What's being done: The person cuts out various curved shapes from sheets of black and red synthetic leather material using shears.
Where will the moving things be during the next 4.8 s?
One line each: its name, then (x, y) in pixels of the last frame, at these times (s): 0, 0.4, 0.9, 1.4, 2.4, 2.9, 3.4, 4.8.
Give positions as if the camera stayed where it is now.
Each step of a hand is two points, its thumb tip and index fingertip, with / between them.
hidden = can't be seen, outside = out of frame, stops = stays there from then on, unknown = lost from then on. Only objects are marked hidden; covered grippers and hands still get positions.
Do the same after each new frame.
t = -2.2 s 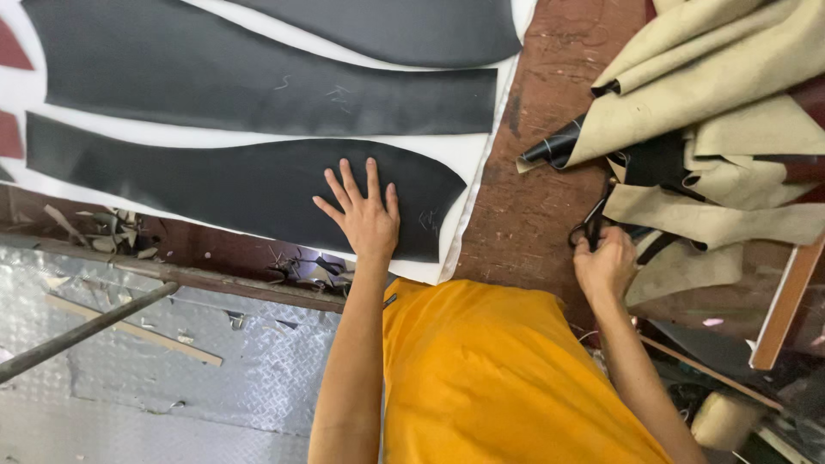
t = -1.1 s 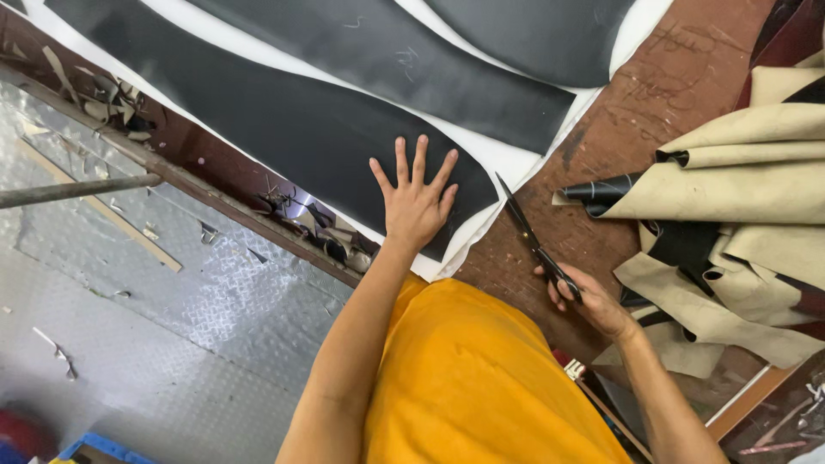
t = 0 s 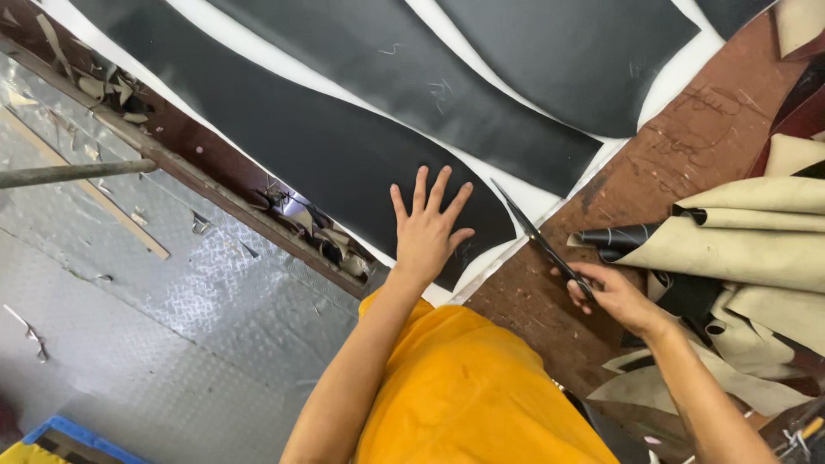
black shears: (540, 242) (557, 224) (550, 196) (520, 168) (440, 124) (382, 107) (395, 143) (311, 120)
left hand: (472, 235)/(470, 183) (470, 236)/(464, 175) (468, 234)/(465, 176) (415, 207)/(410, 153) (422, 209)/(417, 154) (417, 209)/(410, 163) (293, 169)/(256, 100) (274, 155)/(229, 95)
right hand: (575, 283)/(558, 270) (590, 256)/(575, 249) (573, 215)/(560, 206) (559, 196)/(543, 189) (478, 143)/(468, 142) (418, 129)/(414, 132) (416, 171)/(420, 166) (325, 151)/(329, 149)

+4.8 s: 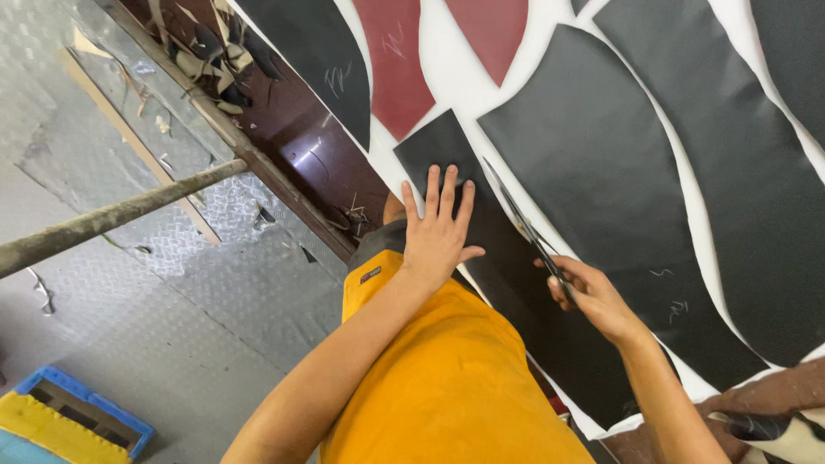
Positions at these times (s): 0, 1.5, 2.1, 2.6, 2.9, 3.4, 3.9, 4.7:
black shears: (532, 236) (545, 94) (480, 114) (415, 177) (466, 127) (460, 263) (450, 270) (428, 285)
left hand: (481, 254)/(468, 185) (484, 248)/(473, 178) (484, 251)/(473, 179) (482, 250)/(471, 180) (473, 239)/(468, 194) (367, 137)/(362, 105) (387, 159)/(390, 120) (378, 183)/(376, 183)
right hand: (550, 283)/(537, 269) (602, 101)/(601, 90) (530, 98)/(514, 100) (461, 163)/(451, 166) (513, 158)/(489, 143) (485, 311)/(467, 303) (469, 316)/(449, 311) (441, 325)/(424, 319)

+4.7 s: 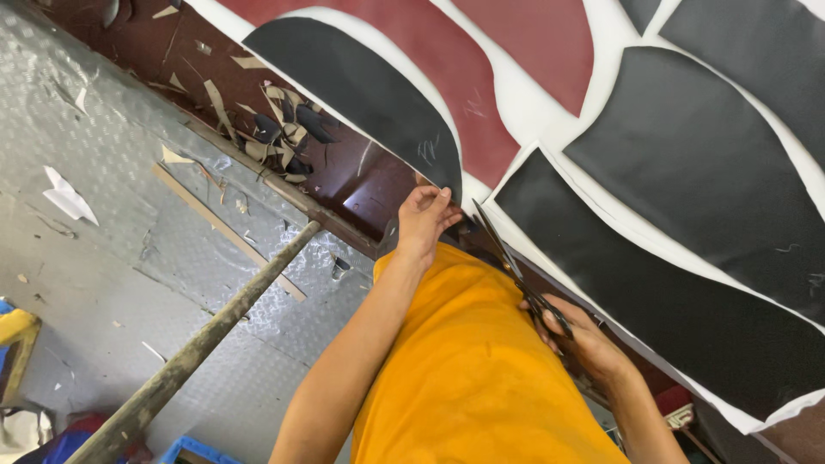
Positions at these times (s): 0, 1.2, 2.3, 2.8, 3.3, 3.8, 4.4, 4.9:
black shears: (518, 277) (488, 235) (494, 190) (488, 148) (466, 113) (475, 96) (461, 49) (407, 23)
black half-moon leather piece: (361, 93) (370, 97) (365, 103) (359, 88) (359, 97) (377, 99) (374, 86) (372, 78)
left hand: (447, 190)/(444, 191) (455, 199)/(440, 192) (419, 147)/(384, 100) (428, 146)/(393, 93) (427, 148)/(393, 92) (408, 134)/(373, 83) (421, 127)/(373, 77) (423, 123)/(377, 72)
right hand: (544, 313)/(521, 313) (497, 281)/(481, 273) (516, 228)/(503, 225) (520, 183)/(509, 184) (499, 140)/(491, 147) (515, 116)/(505, 122) (511, 53)/(497, 57) (452, 13)/(448, 17)

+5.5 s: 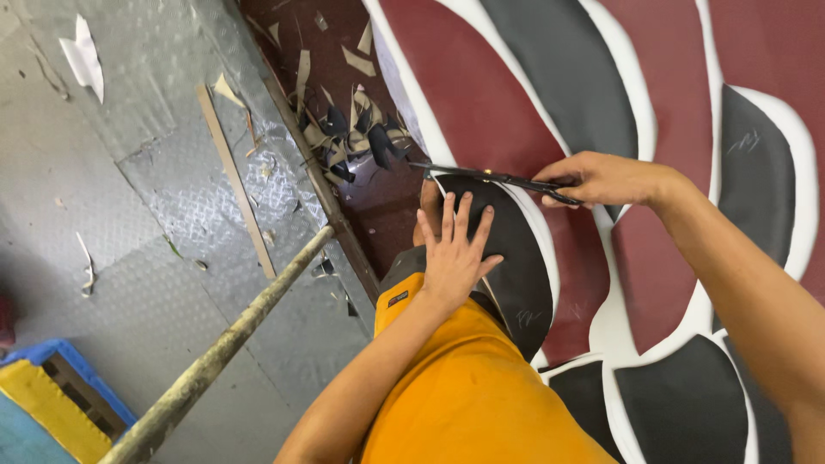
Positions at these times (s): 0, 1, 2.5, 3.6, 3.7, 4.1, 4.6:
black shears: (500, 178) (594, 267) (527, 412) (563, 383) (563, 379) (556, 359) (549, 361)
black half-moon leather piece: (509, 251) (498, 85) hidden hidden hidden hidden hidden
left hand: (501, 259)/(491, 209) (474, 57)/(457, 11) (537, 330)/(563, 333) (534, 348)/(563, 326) (533, 348)/(564, 326) (534, 348)/(563, 312) (529, 333)/(557, 314)
right hand: (551, 202)/(530, 191) (575, 302)/(563, 287) (508, 456)/(493, 422) (567, 436)/(560, 406) (563, 431)/(559, 404) (546, 412)/(538, 393) (538, 399)/(528, 379)

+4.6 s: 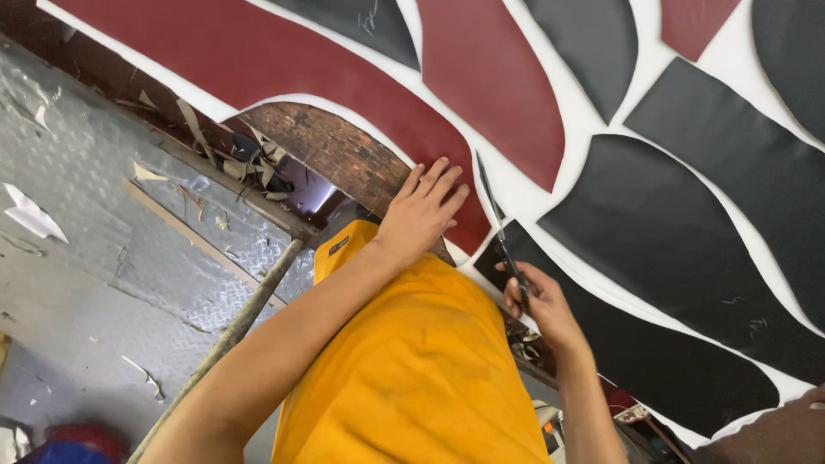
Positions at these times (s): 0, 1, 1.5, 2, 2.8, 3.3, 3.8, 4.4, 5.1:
black shears: (501, 240) (505, 175) (495, 158) (510, 172) (445, 127) (405, 91) (417, 100) (390, 83) (364, 65)
red arched leather piece: (297, 62) (283, 78) (268, 97) (278, 98) (259, 75) (280, 83) (263, 76) (237, 58) (259, 67)
left hand: (455, 224)/(463, 187) (450, 223)/(465, 194) (444, 240)/(459, 219) (390, 152)/(362, 106) (387, 156)/(364, 114) (326, 117)/(302, 76) (314, 113)/(293, 72) (325, 117)/(298, 74) (347, 123)/(304, 68)
right hand: (508, 282)/(498, 272) (537, 215)/(520, 201) (536, 196)/(520, 189) (538, 204)/(528, 201) (484, 157)/(469, 150) (439, 114)/(434, 113) (465, 112)/(449, 107) (426, 99)/(420, 99) (396, 76)/(401, 81)

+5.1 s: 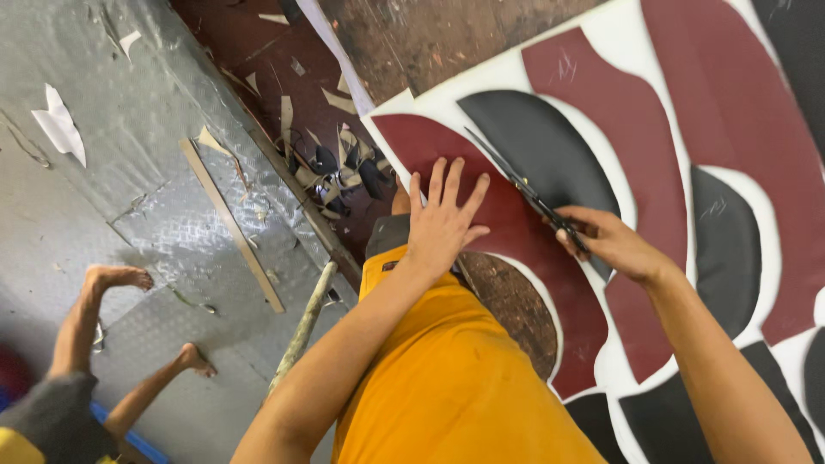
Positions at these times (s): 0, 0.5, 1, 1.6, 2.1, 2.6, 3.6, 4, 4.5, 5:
black shears: (528, 192) (505, 164) (485, 156) (569, 145) (550, 125) (509, 158) (493, 376) (523, 363) (536, 349) (561, 337)
red arched leather piece: (500, 217) (486, 210) (495, 214) (474, 208) outside outside (648, 28) stops
left hand: (485, 229)/(485, 173) (483, 229)/(482, 173) (479, 228)/(476, 175) (398, 174)/(373, 162) outside outside (516, 283)/(546, 268) (520, 291)/(552, 284) (518, 294)/(550, 285) (508, 293)/(542, 286)
right hand: (558, 229)/(549, 221) (537, 211)/(527, 198) (528, 197)/(506, 181) (569, 192)/(563, 180) (530, 179)/(549, 162) (482, 202)/(507, 192) (483, 421)/(468, 393) (508, 408)/(497, 383) (525, 398)/(521, 375) (557, 386)/(548, 363)

